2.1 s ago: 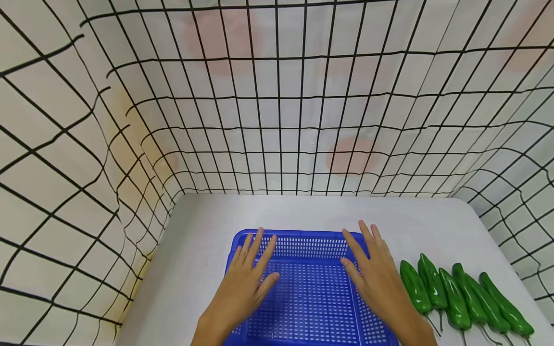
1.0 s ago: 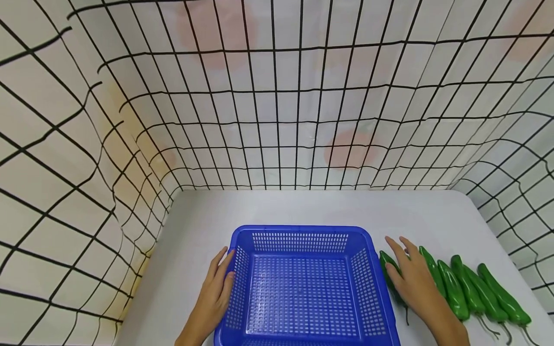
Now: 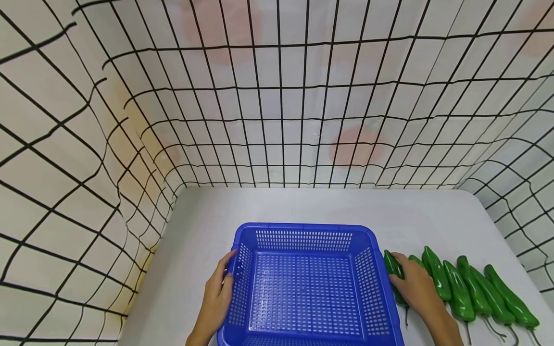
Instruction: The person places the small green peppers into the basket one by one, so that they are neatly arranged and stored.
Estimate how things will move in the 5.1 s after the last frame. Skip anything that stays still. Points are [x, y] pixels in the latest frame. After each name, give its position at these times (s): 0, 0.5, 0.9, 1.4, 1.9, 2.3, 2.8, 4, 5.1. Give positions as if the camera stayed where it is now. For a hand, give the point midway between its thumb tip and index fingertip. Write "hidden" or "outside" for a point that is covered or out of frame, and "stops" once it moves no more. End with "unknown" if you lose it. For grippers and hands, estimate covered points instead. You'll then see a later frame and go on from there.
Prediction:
small green pepper: [395, 276] [400, 271] [399, 261] [389, 256] [357, 256] [330, 261] [301, 266] [266, 269] [259, 276]
right hand: [395, 263] [401, 256] [400, 246] [388, 239] [356, 238] [329, 244] [301, 249] [269, 253] [262, 257]

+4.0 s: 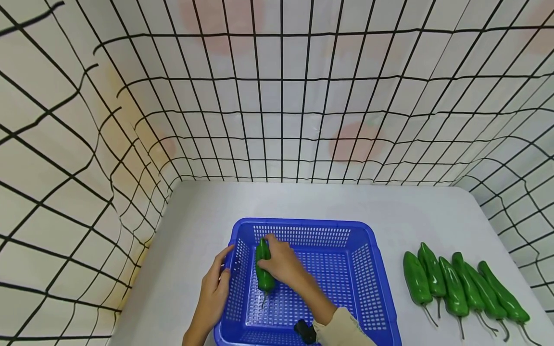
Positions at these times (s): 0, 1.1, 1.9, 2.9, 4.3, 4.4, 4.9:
small green pepper: [264, 265] [257, 272] stops
small green pepper: [416, 279] [416, 279] [416, 279] [416, 279] [414, 274] [414, 274] [408, 266]
right hand: [266, 249] [260, 253] [281, 250] [383, 230] [414, 261] [413, 261] [409, 252]

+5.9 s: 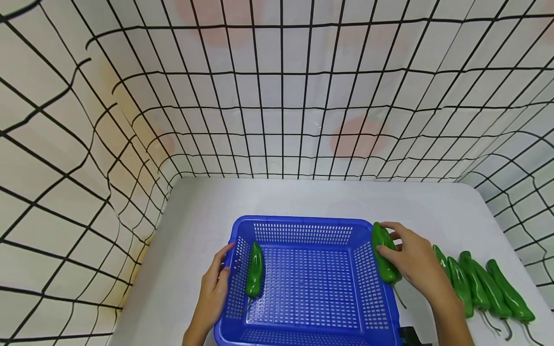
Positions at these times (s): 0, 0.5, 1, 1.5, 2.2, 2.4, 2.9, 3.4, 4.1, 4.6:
small green pepper: [385, 253] [342, 255] [311, 261] [287, 265] [273, 268] stops
right hand: [381, 236] [340, 238] [307, 245] [284, 250] [272, 253] [271, 252] [275, 245] [302, 238] [419, 236] [444, 252]

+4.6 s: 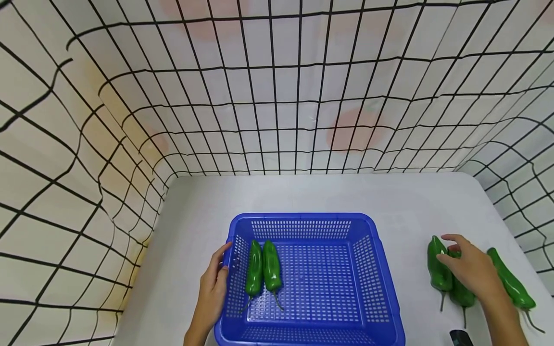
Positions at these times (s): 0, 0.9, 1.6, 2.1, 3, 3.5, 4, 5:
small green pepper: [439, 264] [434, 266] [430, 257] [418, 245] [367, 239] [338, 243] [315, 255] [287, 262]
right hand: [444, 243] [436, 248] [433, 238] [420, 228] [366, 222] [336, 227] [312, 241] [285, 249]

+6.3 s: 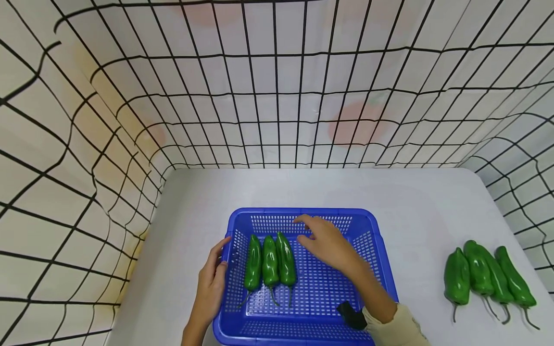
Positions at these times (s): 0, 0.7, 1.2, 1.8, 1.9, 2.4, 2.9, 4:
small green pepper: [457, 277] [457, 277] [457, 277] [458, 276] [459, 278] [455, 276] [451, 272] [381, 236]
right hand: [301, 229] [395, 218] [447, 240] [458, 257] [457, 257] [459, 258] [454, 251] [379, 217]

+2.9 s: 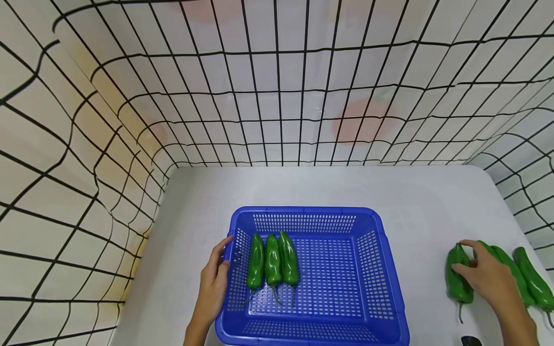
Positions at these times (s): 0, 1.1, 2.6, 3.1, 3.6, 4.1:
small green pepper: [458, 274] [385, 237] [304, 259] stops
right hand: [462, 251] [383, 217] [302, 241] [312, 235] [397, 214] [483, 240]

